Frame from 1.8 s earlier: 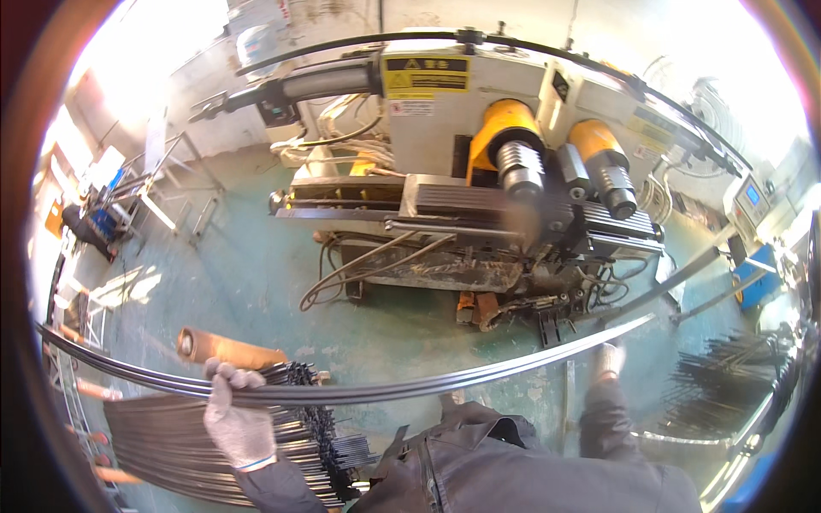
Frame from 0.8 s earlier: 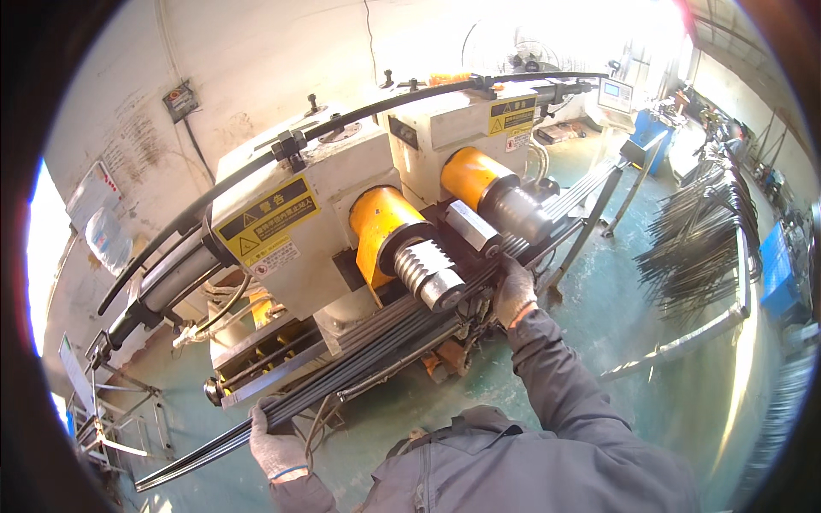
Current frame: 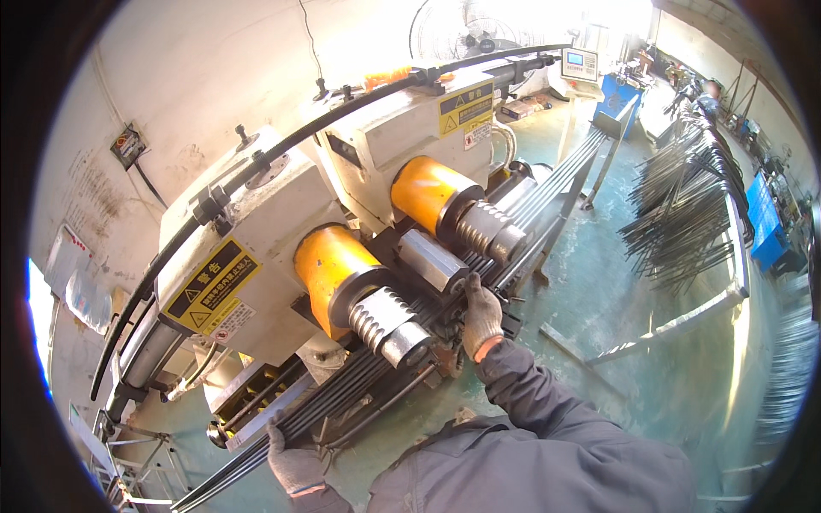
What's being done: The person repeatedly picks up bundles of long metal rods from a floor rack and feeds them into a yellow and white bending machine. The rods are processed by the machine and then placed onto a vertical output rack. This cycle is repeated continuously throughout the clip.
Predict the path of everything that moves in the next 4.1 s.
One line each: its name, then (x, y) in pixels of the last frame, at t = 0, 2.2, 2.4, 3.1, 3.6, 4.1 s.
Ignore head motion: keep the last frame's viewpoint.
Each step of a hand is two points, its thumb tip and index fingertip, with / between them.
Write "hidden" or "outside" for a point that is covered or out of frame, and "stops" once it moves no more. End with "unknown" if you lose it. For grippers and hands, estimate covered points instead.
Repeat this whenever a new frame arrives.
bundle of long dark metal rods: (443, 308) (449, 321) (461, 323) (475, 314) (454, 305) (437, 292)
left hand: (262, 432)/(272, 419) outside/(187, 503) outside/(210, 509) (313, 452)/(305, 445) (263, 456)/(270, 445) (215, 458)/(227, 437)
right hand: (476, 274)/(454, 287) (460, 398)/(463, 404) (464, 388)/(467, 396) (483, 355)/(486, 360) (485, 306)/(480, 300) (469, 263)/(456, 263)

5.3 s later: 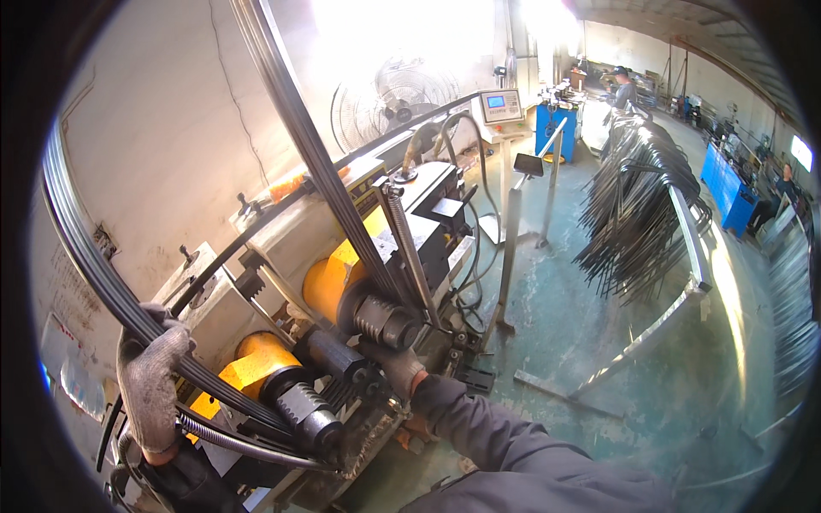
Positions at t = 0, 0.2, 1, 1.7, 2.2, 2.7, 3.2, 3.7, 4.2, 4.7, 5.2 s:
bundle of long dark metal rods: (353, 381) (353, 380) (348, 381) (345, 384) (352, 387) (346, 386) (353, 386) outside hidden hidden hidden
left hand: (173, 329)/(166, 312) (173, 331)/(166, 313) (169, 331)/(166, 317) (133, 303)/(129, 287) (150, 340)/(141, 317) (151, 346)/(140, 321) (161, 362)/(161, 336) unknown
right hand: (365, 347)/(360, 342) (362, 346)/(358, 341) (360, 347)/(357, 338) (361, 356)/(358, 344) (372, 356)/(361, 347) (369, 358)/(357, 350) (376, 370)/(361, 353) (416, 447)/(414, 446) unknown

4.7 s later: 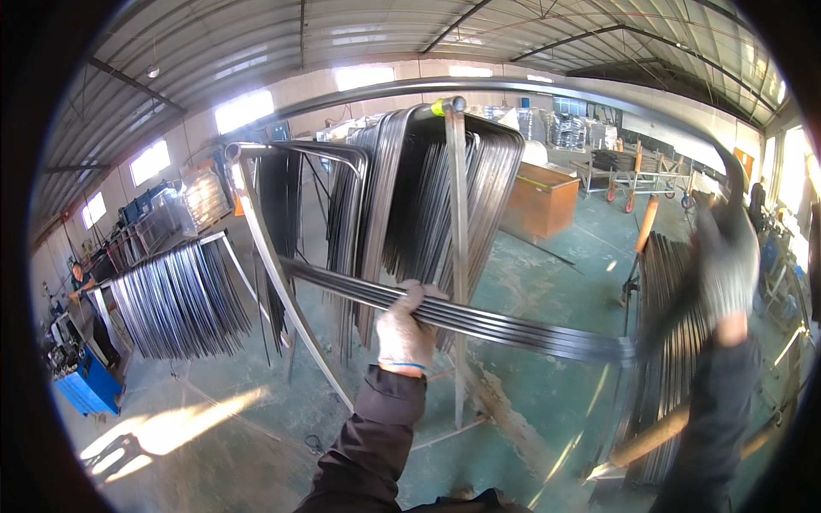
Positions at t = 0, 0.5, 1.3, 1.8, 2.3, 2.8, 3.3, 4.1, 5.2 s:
bundle of long dark metal rods: (686, 289) (350, 150) hidden hidden hidden hidden hidden hidden hidden
bundle of long dark metal rods: hidden hidden hidden hidden (711, 396) (681, 465) outside hidden hidden
left hand: (417, 288)/(417, 286) (301, 273)/(310, 269) (678, 359)/(674, 358) (710, 392)/(712, 387) (708, 446)/(707, 446) (690, 454)/(689, 459) (750, 463)/(747, 467) unknown
right hand: (705, 211)/(704, 225) (423, 333)/(424, 300) (676, 466)/(701, 465) (670, 463)/(671, 468) (700, 455)/(696, 467) unknown

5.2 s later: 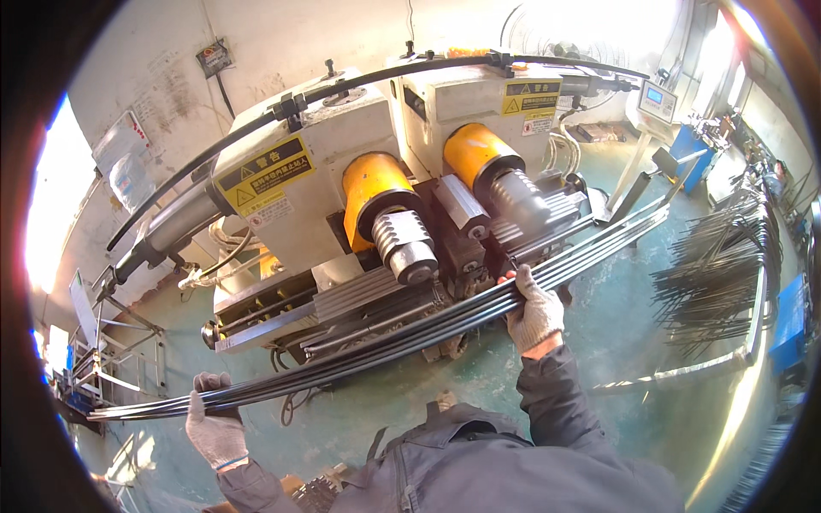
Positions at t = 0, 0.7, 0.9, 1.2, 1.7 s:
bundle of long dark metal rods: (462, 317) (459, 263) stops
left hand: (188, 389)/(198, 378) (253, 324)/(267, 318) (205, 339)/(215, 332) (221, 331)/(234, 328) (212, 330)/(220, 323)
right hand: (526, 269)/(521, 273) (477, 247)/(478, 247) (483, 261)/(482, 258) (481, 243)/(479, 242) (483, 242)/(479, 248)

